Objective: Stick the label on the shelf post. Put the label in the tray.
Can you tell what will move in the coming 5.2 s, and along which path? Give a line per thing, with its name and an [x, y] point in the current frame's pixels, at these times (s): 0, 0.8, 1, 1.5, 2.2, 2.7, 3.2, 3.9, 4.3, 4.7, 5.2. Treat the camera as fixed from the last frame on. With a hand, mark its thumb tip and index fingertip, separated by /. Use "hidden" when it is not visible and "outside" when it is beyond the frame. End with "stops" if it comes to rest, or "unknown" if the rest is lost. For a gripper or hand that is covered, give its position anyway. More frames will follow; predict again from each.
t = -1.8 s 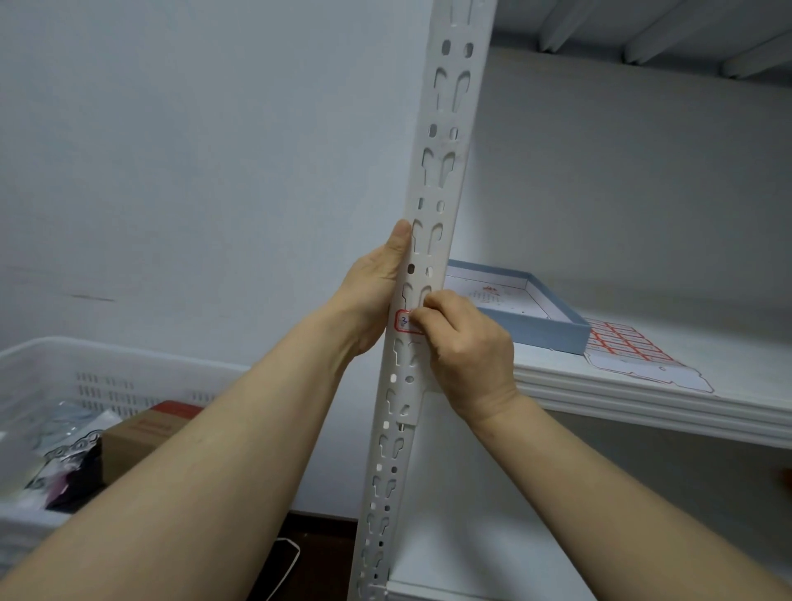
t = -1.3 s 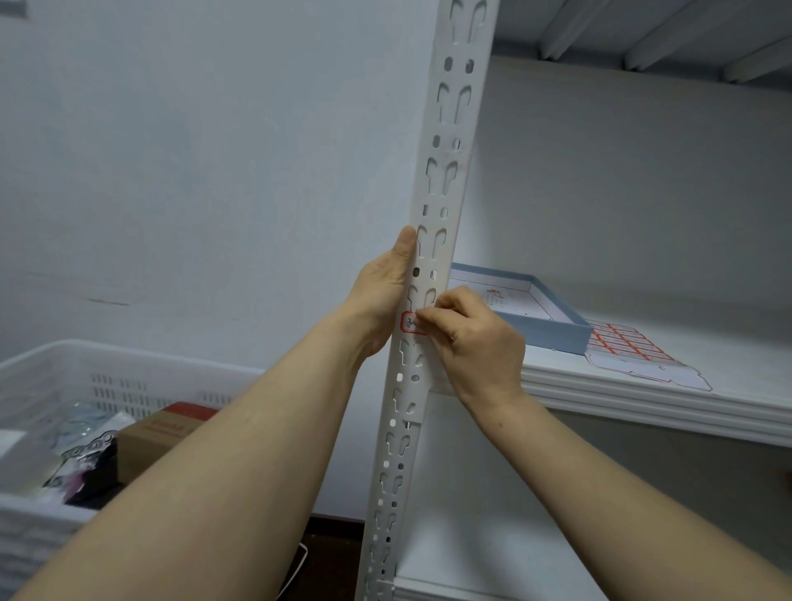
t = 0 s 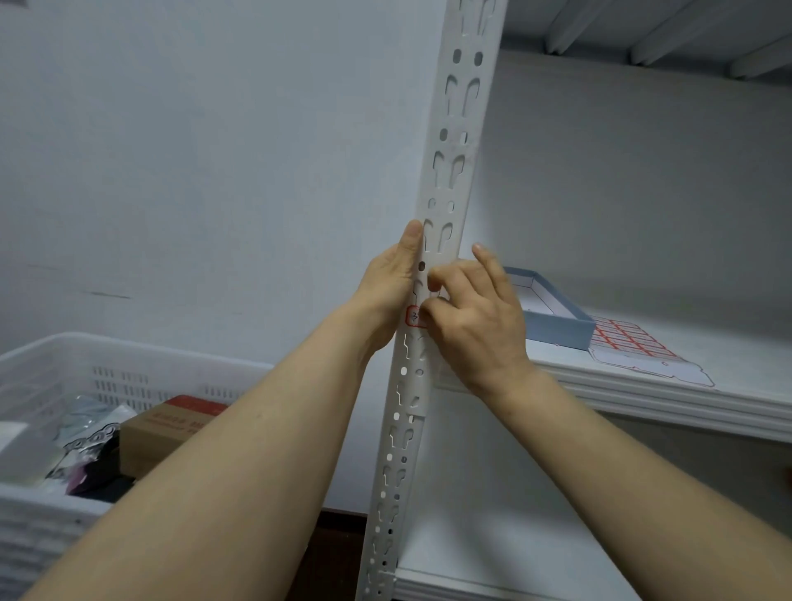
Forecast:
small red and white label scrap: hidden hidden hidden hidden hidden hidden [560, 256] [592, 242] hidden hidden hidden
left hand: [423, 219]/[449, 258] [423, 220]/[446, 260] [422, 220]/[445, 255] [422, 219]/[441, 260] [422, 221]/[446, 261] [420, 218]/[439, 259] [564, 261]/[557, 221] [591, 232]/[597, 245] [544, 245]/[552, 251] [555, 264]/[553, 279] [568, 276]/[529, 282]
right hand: [433, 288]/[438, 301] [434, 298]/[440, 302] [439, 305]/[451, 307] [443, 297]/[441, 302] [449, 303]/[439, 297] [464, 301]/[468, 308] [595, 241]/[562, 260] [643, 244]/[590, 247] [595, 241]/[586, 247] [580, 264]/[568, 256] [563, 278]/[552, 269]

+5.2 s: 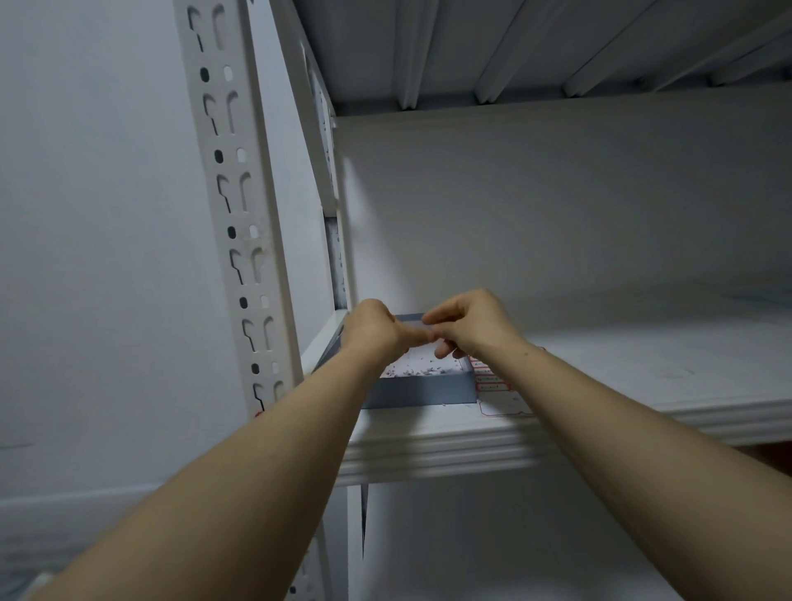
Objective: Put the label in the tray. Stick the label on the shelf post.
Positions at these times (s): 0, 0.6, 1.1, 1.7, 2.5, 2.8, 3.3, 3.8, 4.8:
left hand: [439, 327]/[401, 343] [417, 330]/[407, 332] [227, 385]/[238, 375] [249, 388]/[285, 413] [248, 388]/[287, 421] [249, 389]/[287, 419] [248, 388]/[286, 422] [247, 387]/[291, 415] [247, 388]/[294, 413]
right hand: [437, 329]/[424, 322] [432, 318]/[426, 323] [312, 385]/[329, 386] [267, 401]/[272, 408] [267, 403]/[278, 411] [280, 397]/[275, 409] [275, 397]/[278, 410] [270, 397]/[274, 415] [269, 397]/[269, 418]

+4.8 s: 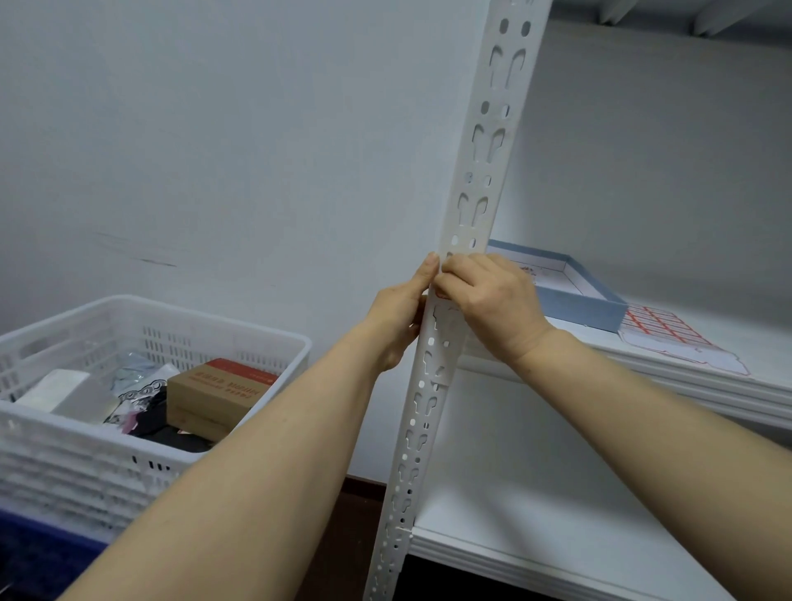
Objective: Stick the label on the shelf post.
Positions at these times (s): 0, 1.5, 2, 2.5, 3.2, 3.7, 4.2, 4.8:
right hand: [457, 268]/[452, 284] [455, 266]/[450, 268] [455, 276]/[458, 278] [456, 263]/[465, 281] [461, 270]/[463, 276] [454, 271]/[463, 281] [463, 278]/[473, 281] [449, 281]/[454, 286]

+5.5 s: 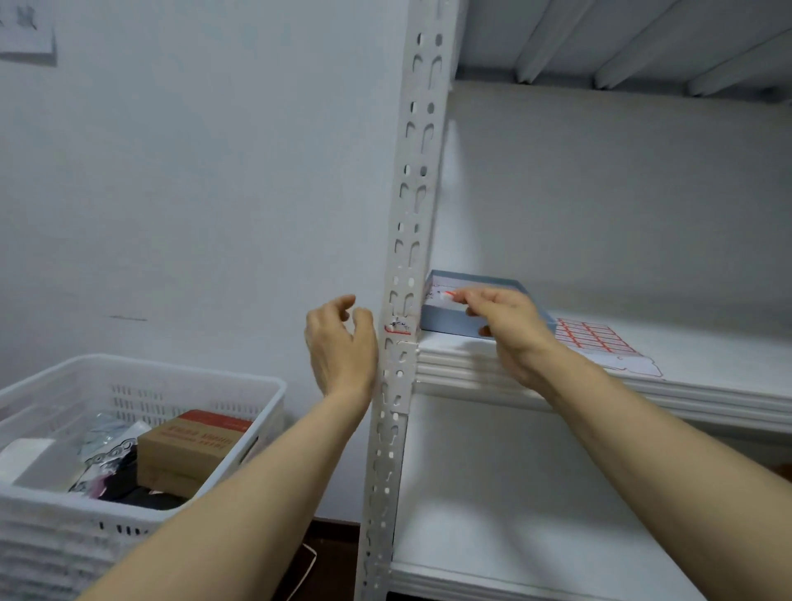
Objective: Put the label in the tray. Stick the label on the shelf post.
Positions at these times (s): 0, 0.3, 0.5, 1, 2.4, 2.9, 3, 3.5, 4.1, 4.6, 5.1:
small red and white label scrap: [448, 295] [477, 288] [516, 280] [535, 260] hidden hidden hidden hidden hidden hidden hidden
left hand: [359, 309]/[363, 309] [481, 294]/[474, 270] [521, 283]/[510, 264] [529, 255]/[542, 264] [519, 269]/[520, 280] [504, 283]/[509, 278] [507, 286]/[510, 278] [498, 283]/[498, 288] [518, 288]/[501, 296] [493, 265]/[507, 242] [386, 277]/[394, 305]
right hand: [464, 291]/[448, 295] [503, 273]/[478, 294] [538, 266]/[513, 281] [567, 250]/[524, 261] [543, 266]/[533, 261] [537, 278]/[525, 271] [530, 279]/[522, 272] [526, 275]/[521, 279] [522, 293]/[530, 283] [514, 262]/[504, 254] [412, 321]/[412, 317]

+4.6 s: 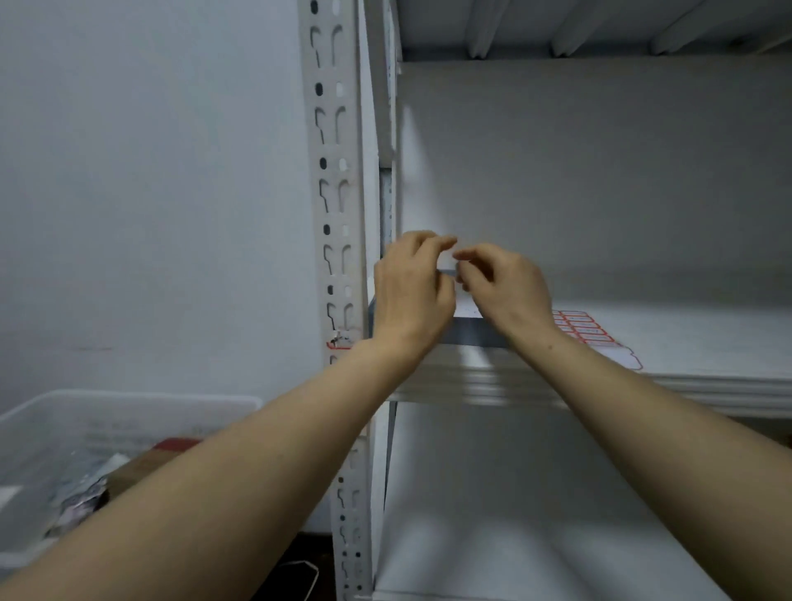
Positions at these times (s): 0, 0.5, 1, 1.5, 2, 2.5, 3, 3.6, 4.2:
left hand: [434, 264]/[449, 235] [317, 289]/[330, 320] [319, 294]/[335, 319] [318, 294]/[332, 320] [318, 292]/[336, 311] stops
right hand: [462, 256]/[452, 248] [346, 338]/[350, 333] [338, 322]/[344, 331] [341, 320]/[326, 314] [342, 330]/[349, 332] [343, 326]/[351, 334] [346, 321]/[350, 330] [344, 317]/[350, 327] [341, 331]/[352, 330]

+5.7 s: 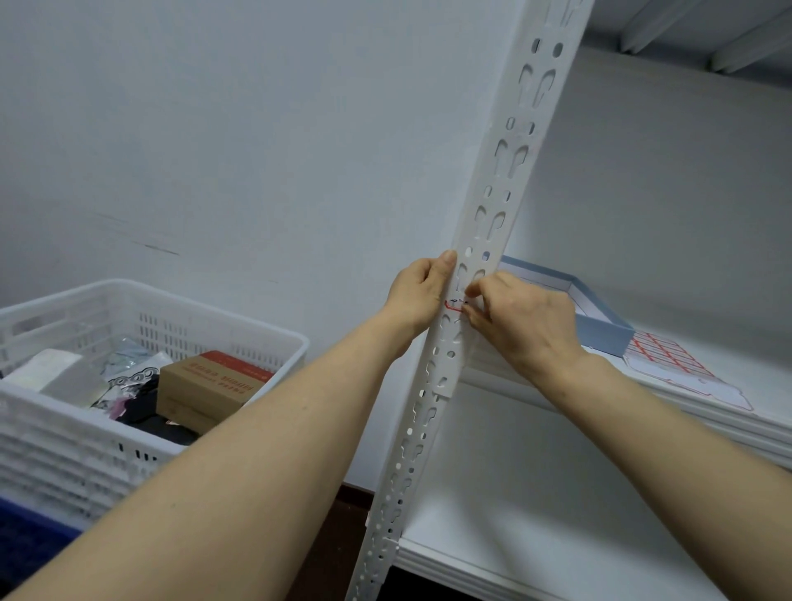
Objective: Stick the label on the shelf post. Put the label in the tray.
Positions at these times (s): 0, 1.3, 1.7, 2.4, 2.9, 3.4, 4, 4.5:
small red and white label scrap: hidden hidden hidden hidden [526, 311] [597, 279] [641, 247] hidden
left hand: [454, 247]/[456, 277] [455, 245]/[456, 276] [453, 246]/[455, 281] [453, 247]/[456, 277] [448, 250]/[454, 280] [607, 283]/[600, 256] [638, 240]/[648, 252] [628, 241]/[631, 251]
right hand: [469, 294]/[481, 297] [470, 297]/[480, 303] [490, 325]/[489, 311] [482, 319]/[497, 318] [536, 278]/[526, 317] [640, 253]/[586, 285] [708, 249]/[630, 254] [680, 233]/[623, 254]

